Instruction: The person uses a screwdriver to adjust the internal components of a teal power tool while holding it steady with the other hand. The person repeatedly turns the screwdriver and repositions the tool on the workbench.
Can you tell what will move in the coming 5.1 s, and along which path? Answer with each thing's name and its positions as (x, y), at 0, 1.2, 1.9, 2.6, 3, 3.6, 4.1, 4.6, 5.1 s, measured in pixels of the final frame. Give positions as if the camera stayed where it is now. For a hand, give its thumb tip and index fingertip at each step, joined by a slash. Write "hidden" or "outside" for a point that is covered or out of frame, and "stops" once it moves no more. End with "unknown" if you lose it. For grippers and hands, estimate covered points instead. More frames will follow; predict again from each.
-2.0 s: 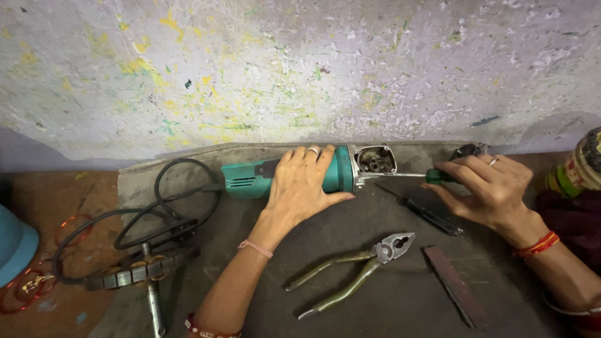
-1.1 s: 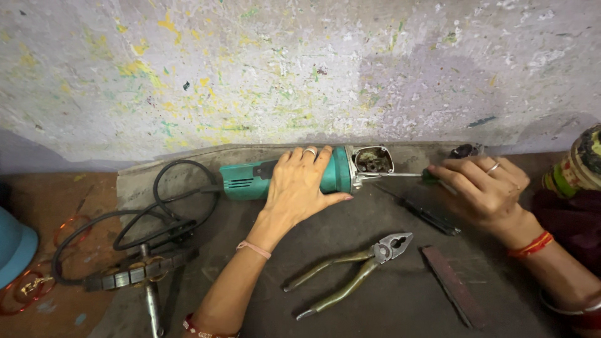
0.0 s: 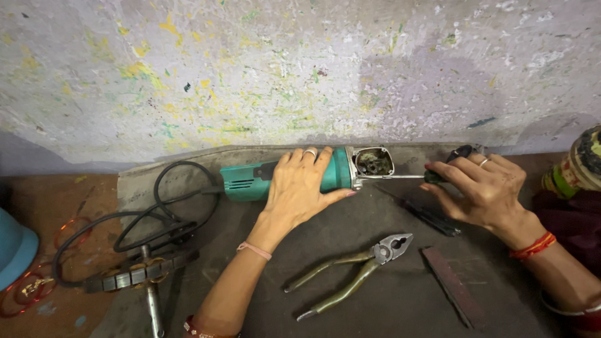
right hand: (426, 179)/(432, 166) (424, 182)/(432, 167) (425, 180)/(431, 167) (424, 183)/(427, 164) (422, 186)/(419, 170) (442, 173)/(440, 159) (441, 182)/(431, 159) (438, 179)/(452, 159) (439, 175)/(435, 160)

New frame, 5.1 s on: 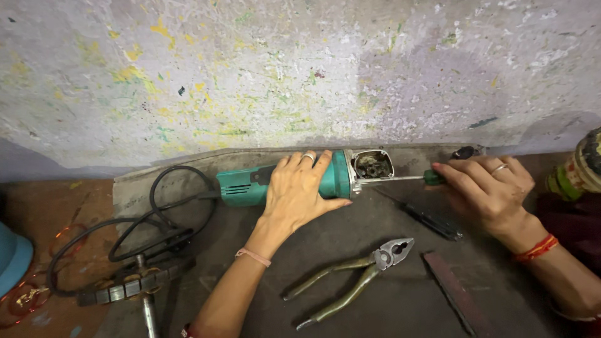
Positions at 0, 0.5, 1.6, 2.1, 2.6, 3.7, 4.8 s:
right hand: (440, 178)/(436, 163) (427, 186)/(437, 172) (424, 189)/(433, 178) (427, 183)/(443, 170) (424, 187)/(442, 172) (428, 186)/(432, 176) (423, 184)/(435, 167)

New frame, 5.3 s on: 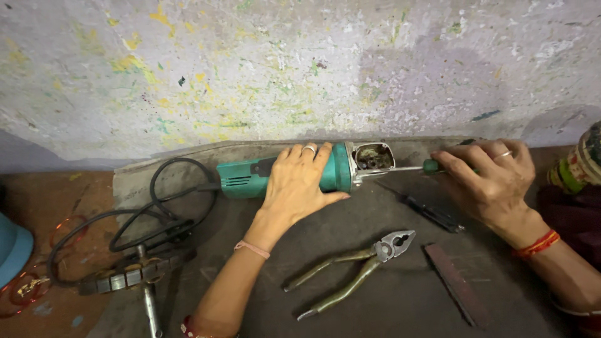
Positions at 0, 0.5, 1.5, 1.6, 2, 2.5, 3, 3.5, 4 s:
green-handled screwdriver: (429, 167) (427, 166) (427, 172) (426, 177) (425, 181) (429, 175) (427, 182) (431, 182) (431, 173)
left hand: (346, 199)/(325, 143) (348, 199)/(326, 144) (348, 198)/(327, 143) (348, 197)/(326, 142) (348, 198)/(327, 142) (348, 198)/(326, 144) (350, 198)/(328, 143) (358, 191)/(328, 140) (357, 191)/(327, 142)
right hand: (439, 169)/(443, 156) (431, 172)/(434, 150) (432, 174)/(438, 161) (425, 185)/(434, 170) (420, 190)/(437, 180) (434, 181)/(428, 160) (420, 190)/(428, 172) (430, 184)/(434, 166) (429, 174)/(437, 165)

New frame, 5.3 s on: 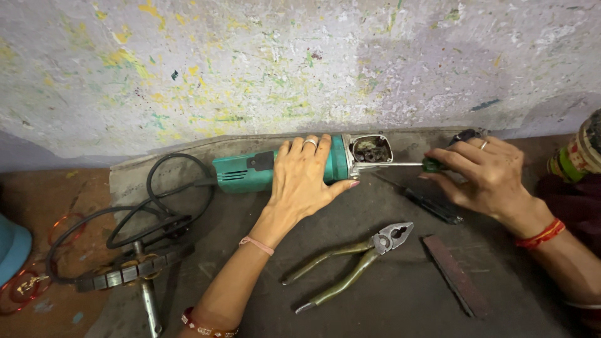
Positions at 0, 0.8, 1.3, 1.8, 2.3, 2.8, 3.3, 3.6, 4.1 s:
right hand: (428, 170)/(434, 154) (423, 168)/(422, 145) (431, 165)/(432, 148) (427, 168)/(425, 152) (427, 169)/(423, 158) (427, 169)/(425, 158) stops

